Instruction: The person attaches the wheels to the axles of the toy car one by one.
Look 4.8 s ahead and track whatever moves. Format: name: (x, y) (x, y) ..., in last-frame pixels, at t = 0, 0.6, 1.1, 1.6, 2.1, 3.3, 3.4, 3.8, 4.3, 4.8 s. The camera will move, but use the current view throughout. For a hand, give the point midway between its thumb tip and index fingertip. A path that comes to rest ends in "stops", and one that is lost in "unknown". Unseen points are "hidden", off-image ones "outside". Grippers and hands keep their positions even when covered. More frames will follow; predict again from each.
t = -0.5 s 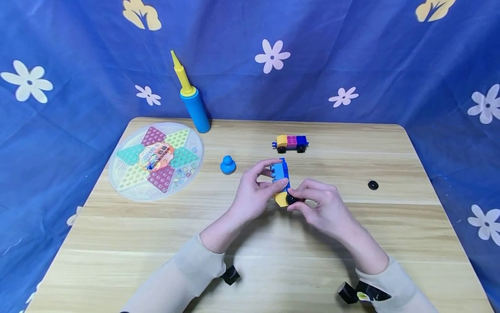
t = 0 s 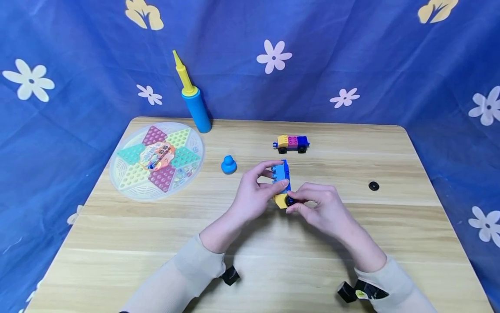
blue and yellow toy block car: (282, 183) (280, 182) (276, 182) (272, 183) (271, 184) (275, 186) (275, 186) (278, 187) (282, 188) (285, 190)
small black toy wheel: (291, 201) (289, 198) (284, 198) (281, 199) (279, 201) (282, 202) (282, 202) (285, 202) (288, 205) (291, 206)
small black toy wheel: (374, 186) (374, 186) (374, 186) (374, 186) (374, 187) (365, 172) (361, 172) (341, 172) (319, 175) (300, 177)
left hand: (272, 173) (269, 169) (265, 168) (262, 170) (263, 173) (267, 174) (268, 174) (271, 175) (275, 176) (279, 178)
right hand: (273, 204) (284, 196) (324, 187) (355, 184) (360, 184) (348, 172) (344, 172) (325, 173) (302, 176) (283, 177)

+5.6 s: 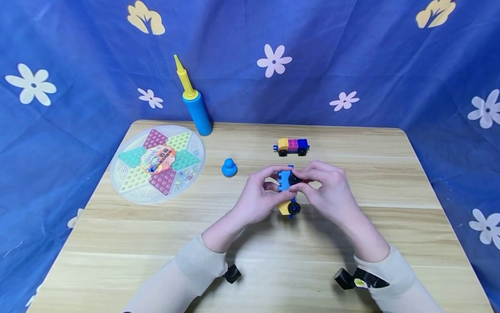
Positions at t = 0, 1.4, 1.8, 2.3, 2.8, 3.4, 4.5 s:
blue and yellow toy block car: (287, 191) (285, 192) (285, 190) (286, 189) (285, 190) (286, 187) (294, 182)
left hand: (281, 182) (280, 184) (281, 185) (278, 192) (278, 192) (270, 188) (270, 183)
right hand: (278, 181) (278, 187) (284, 180) (279, 189) (280, 190) (288, 190) (292, 183)

